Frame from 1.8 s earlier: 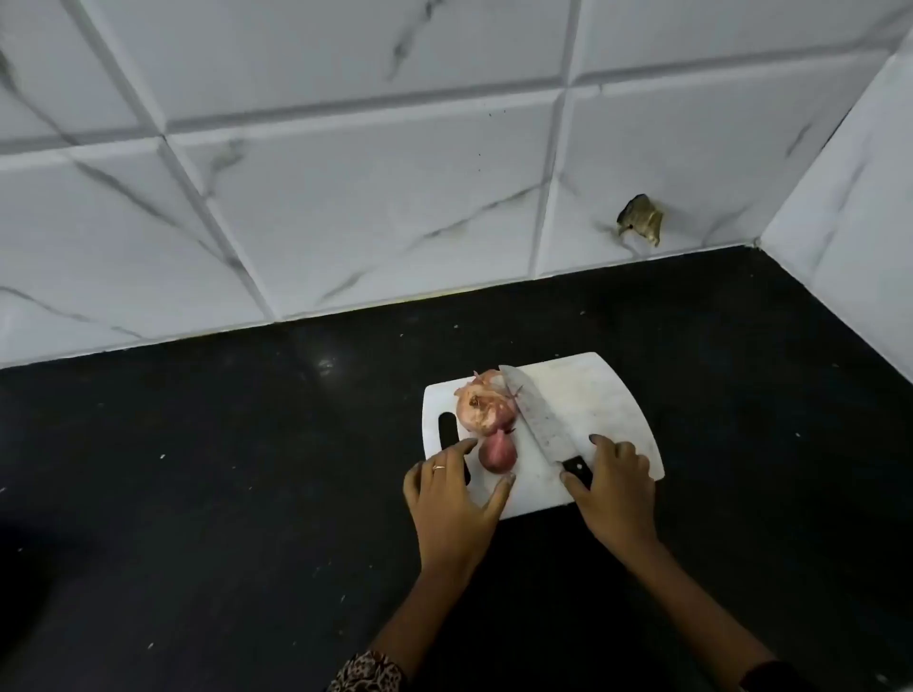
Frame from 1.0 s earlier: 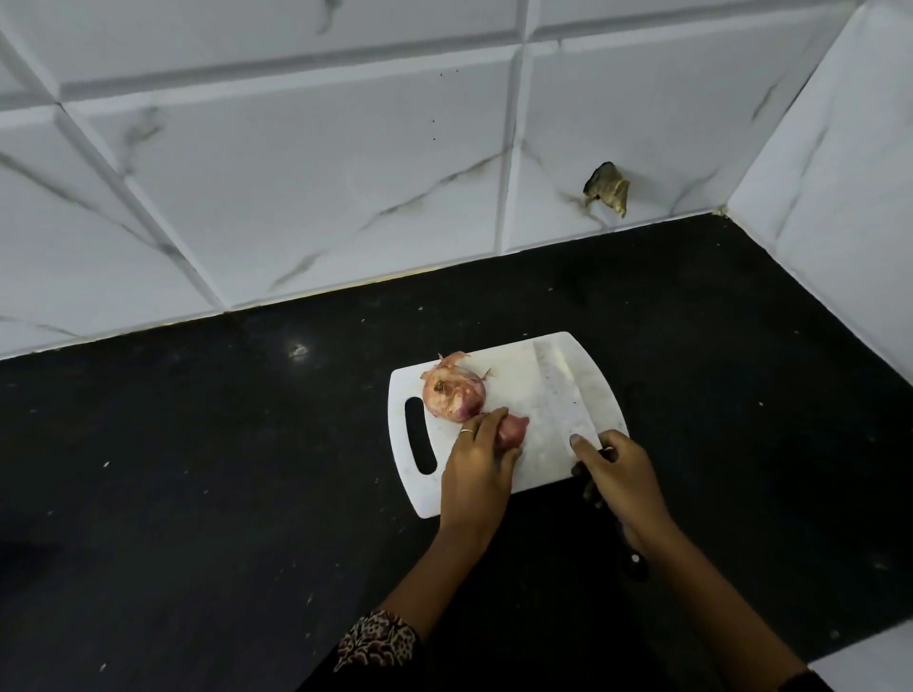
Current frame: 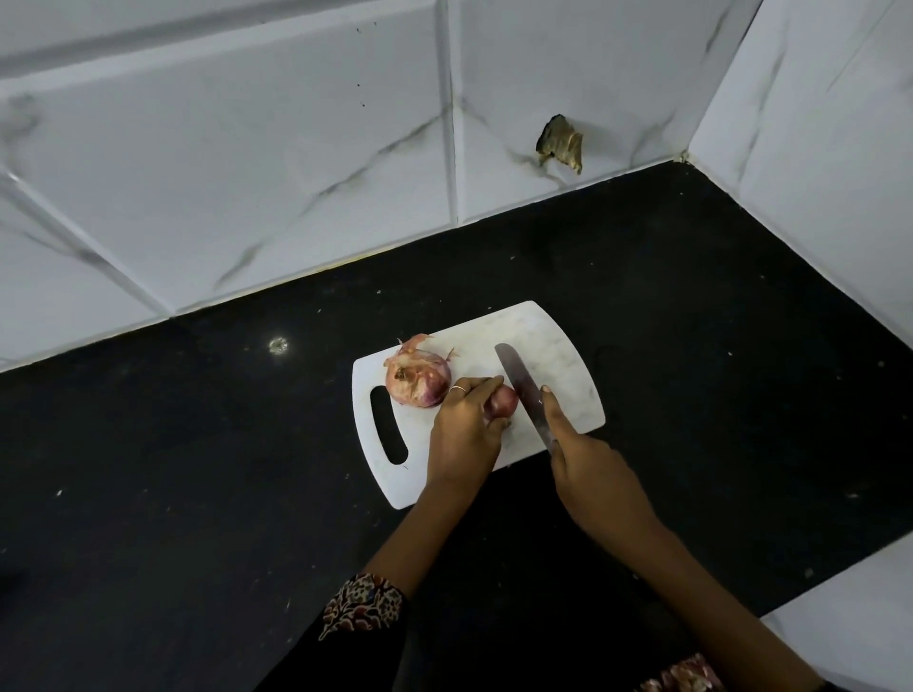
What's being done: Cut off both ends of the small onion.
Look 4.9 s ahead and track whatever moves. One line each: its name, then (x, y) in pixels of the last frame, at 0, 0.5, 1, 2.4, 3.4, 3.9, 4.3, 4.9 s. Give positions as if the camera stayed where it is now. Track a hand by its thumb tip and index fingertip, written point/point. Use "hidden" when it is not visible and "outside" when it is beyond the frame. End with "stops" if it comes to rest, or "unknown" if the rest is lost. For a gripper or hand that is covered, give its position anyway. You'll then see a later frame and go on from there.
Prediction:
black-handled kitchen knife: (546, 434) (539, 421) (530, 413) (524, 404) (539, 435) (540, 435) (531, 421) (531, 417)
left hand: (505, 414)/(497, 373) (503, 410)/(500, 372) (501, 408)/(496, 371) (504, 399)/(490, 366) (507, 410)/(496, 385) (503, 407)/(490, 383) (506, 399)/(487, 382) (504, 388)/(486, 377)
right hand: (554, 436)/(545, 373) (547, 429)/(534, 362) (539, 421)/(529, 354) (537, 431)/(526, 356) (547, 448)/(540, 377) (552, 449)/(538, 377) (545, 451)/(533, 374) (543, 447)/(532, 371)

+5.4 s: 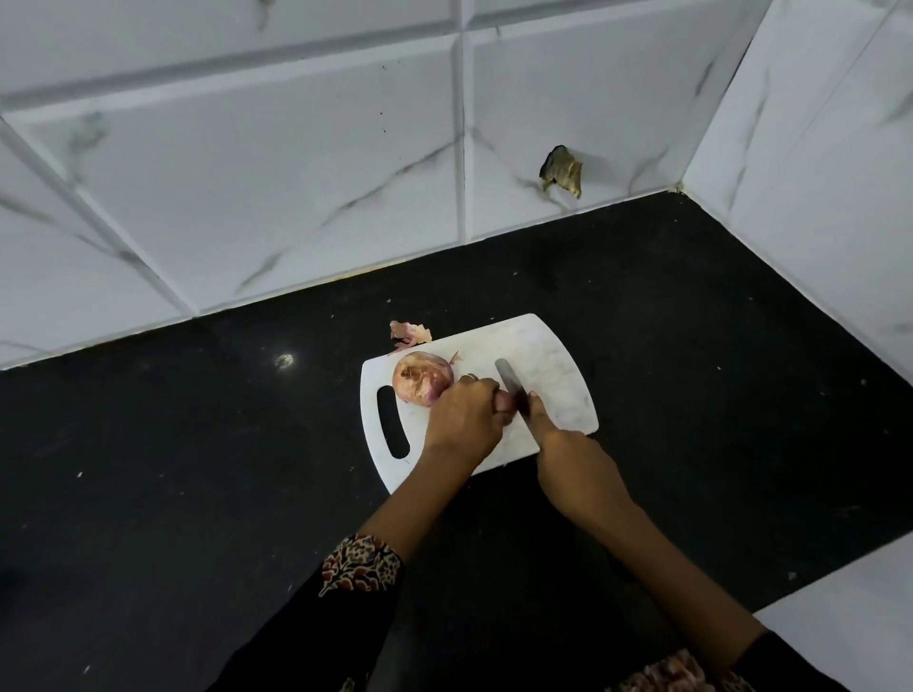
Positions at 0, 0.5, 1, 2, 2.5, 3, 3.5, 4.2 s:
small red onion: (502, 405) (496, 398) (490, 397) (496, 411) (481, 413) (473, 413) (488, 408) (505, 416)
black-handled kitchen knife: (528, 415) (522, 415) (514, 408) (521, 413) (561, 430) (578, 421) (584, 423) (543, 431)
pink onion end piece: hidden hidden hidden hidden (531, 380) (549, 388) (561, 379) (561, 379)
left hand: (505, 400)/(497, 399) (500, 398)/(488, 377) (490, 394)/(483, 381) (495, 394)/(482, 397) (468, 397)/(485, 398) (455, 400)/(478, 398) (504, 413)/(490, 393) (506, 424)/(496, 392)
right hand: (547, 446)/(533, 377) (529, 446)/(529, 378) (515, 435)/(525, 375) (536, 458)/(533, 388) (566, 428)/(570, 377) (582, 412)/(583, 385) (587, 412)/(587, 395) (512, 421)/(532, 417)

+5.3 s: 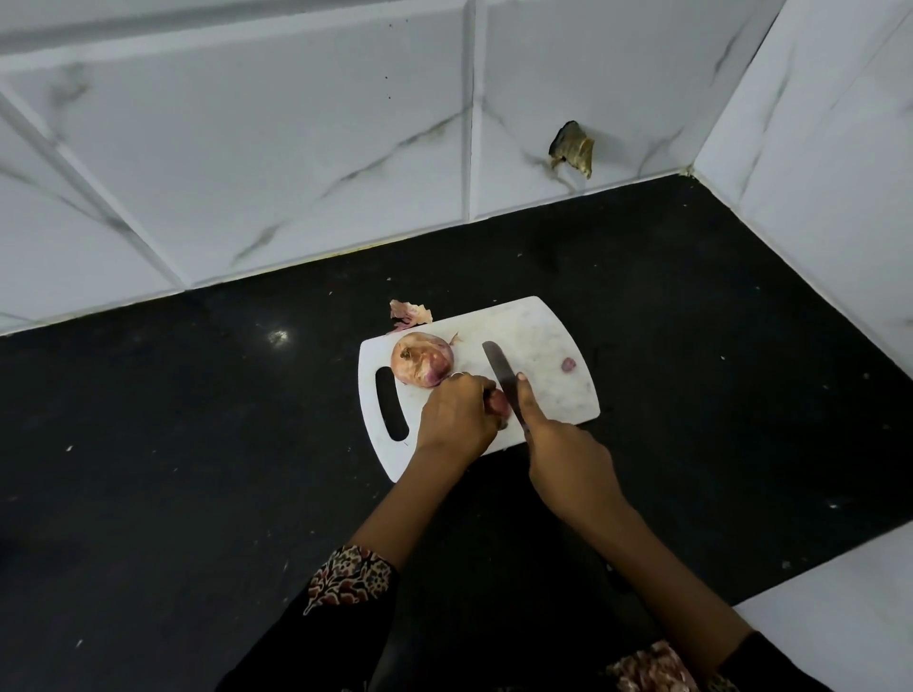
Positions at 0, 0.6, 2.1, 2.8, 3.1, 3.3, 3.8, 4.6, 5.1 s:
small red onion: (495, 404) (498, 402) (491, 390) (489, 384) (486, 388) (490, 390) (486, 394) (488, 389) (480, 387)
black-handled kitchen knife: (521, 415) (518, 408) (511, 395) (511, 392) (517, 406) (520, 408) (515, 409) (512, 395) (508, 409)
left hand: (498, 412)/(502, 406) (498, 403)/(505, 403) (494, 391)/(489, 392) (490, 377)/(486, 375) (484, 381)/(480, 374) (492, 386)/(491, 373) (491, 399)/(482, 389) (489, 390)/(481, 378) (481, 391)/(470, 373)
right hand: (533, 437)/(527, 359) (542, 436)/(524, 359) (533, 426)/(514, 352) (527, 425)/(516, 351) (534, 444)/(519, 362) (538, 450)/(524, 368) (535, 444)/(518, 366) (532, 427)/(513, 351) (521, 454)/(514, 374)

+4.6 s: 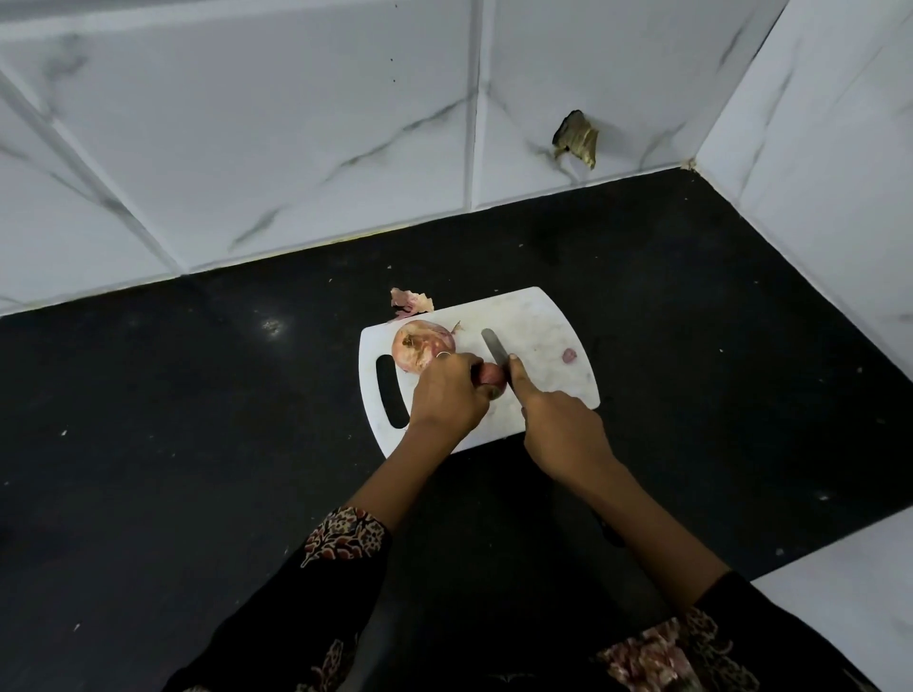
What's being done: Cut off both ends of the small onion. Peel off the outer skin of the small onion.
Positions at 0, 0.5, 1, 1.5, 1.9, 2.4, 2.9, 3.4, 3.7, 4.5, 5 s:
small red onion: (489, 378) (481, 376) (475, 395) (478, 396) (476, 400) (474, 398) (468, 396) (468, 398) (466, 404) (474, 449) (471, 446)
black-handled kitchen knife: (515, 384) (509, 397) (553, 439) (571, 462) (564, 458) (557, 472) stops
pink onion end piece: (569, 355) (569, 355) (569, 355) (569, 355) (569, 355) (569, 355) (565, 351) (529, 391) (520, 427) (492, 543) (492, 543)
brownish onion end piece: hidden hidden (514, 378) (527, 383) (527, 383) (522, 388) (488, 562) stops
left hand: (491, 379)/(483, 368) (483, 380)/(471, 362) (484, 410)/(457, 379) (497, 398)/(466, 376) (491, 409)/(470, 383) (486, 408)/(467, 380) (479, 405)/(460, 376) (479, 414)/(468, 379) (474, 422)/(469, 387) (466, 432)/(486, 440) (459, 417)/(489, 437)
right hand: (534, 416)/(516, 340) (523, 442)/(516, 363) (541, 420)/(543, 364) (565, 417)/(564, 365) (565, 420)/(569, 381) (533, 395)/(520, 376) (573, 356)/(555, 340) (536, 391)/(524, 383) (488, 488)/(482, 481) (478, 469)/(483, 433) (476, 463)/(482, 455)

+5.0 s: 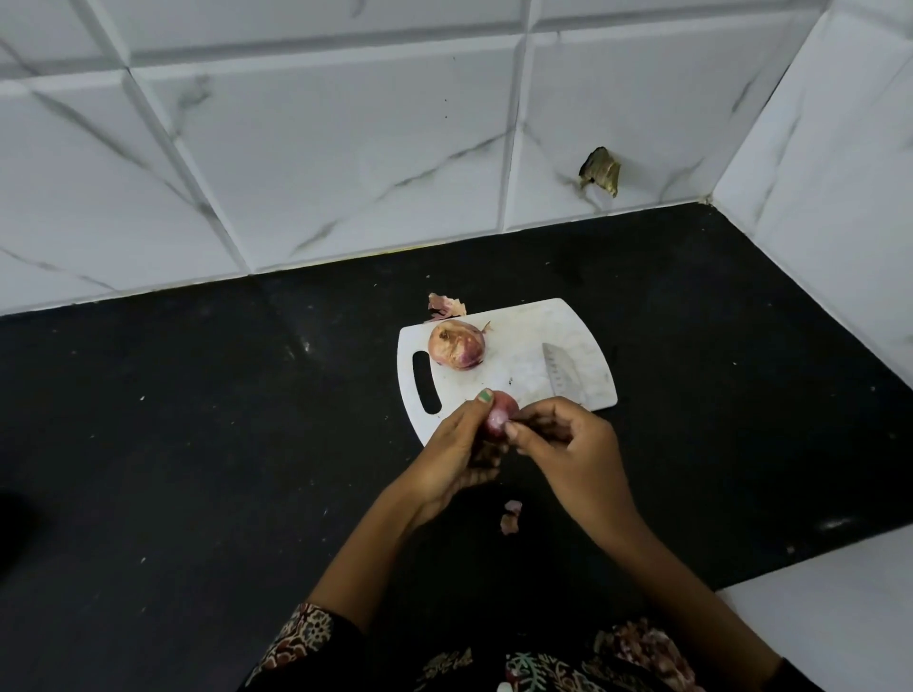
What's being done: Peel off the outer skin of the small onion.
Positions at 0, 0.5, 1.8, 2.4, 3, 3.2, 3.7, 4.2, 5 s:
small red onion: (499, 414) (486, 413) (495, 423) (496, 416) (505, 429) (504, 433) (498, 440) stops
left hand: (490, 388)/(514, 413) (472, 389)/(505, 429) (484, 397)/(516, 423) (483, 394)/(521, 428) (492, 400)/(516, 441) (490, 396)/(515, 442) (479, 418)/(519, 441) (487, 410)/(506, 434) (493, 417)/(507, 438)
right hand: (504, 425)/(510, 419) (543, 424)/(539, 422) (499, 435)/(507, 418) (505, 426)/(504, 417) (526, 413)/(522, 408) (532, 410)/(527, 404) (548, 433)/(533, 426) (505, 435)/(506, 429) (498, 445)/(505, 436)

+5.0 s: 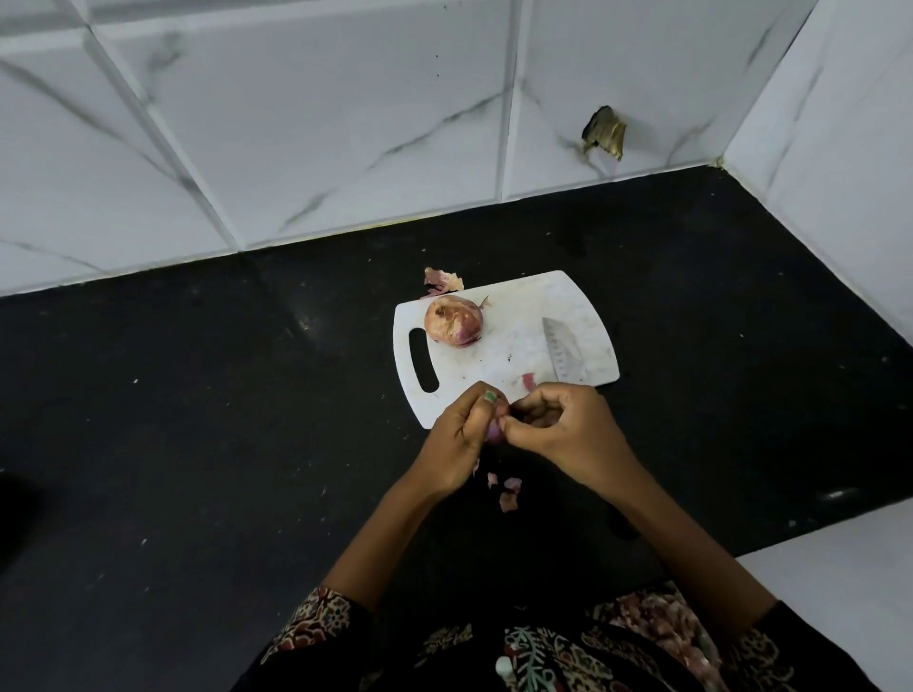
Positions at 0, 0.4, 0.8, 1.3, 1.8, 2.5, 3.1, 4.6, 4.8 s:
left hand: (490, 396)/(505, 416) (486, 386)/(502, 420) (482, 378)/(491, 408) (479, 384)/(500, 408) (480, 389)/(496, 415) (475, 388)/(490, 418) (473, 387)/(496, 408) (470, 395)/(502, 411) (463, 391)/(494, 409)
right hand: (496, 424)/(503, 414) (516, 401)/(511, 407) (500, 403)/(502, 403) (517, 405)/(503, 389) (494, 420)/(496, 403) (488, 415)/(496, 403) (540, 412)/(530, 404) (496, 419)/(502, 410) (489, 418)/(498, 401)

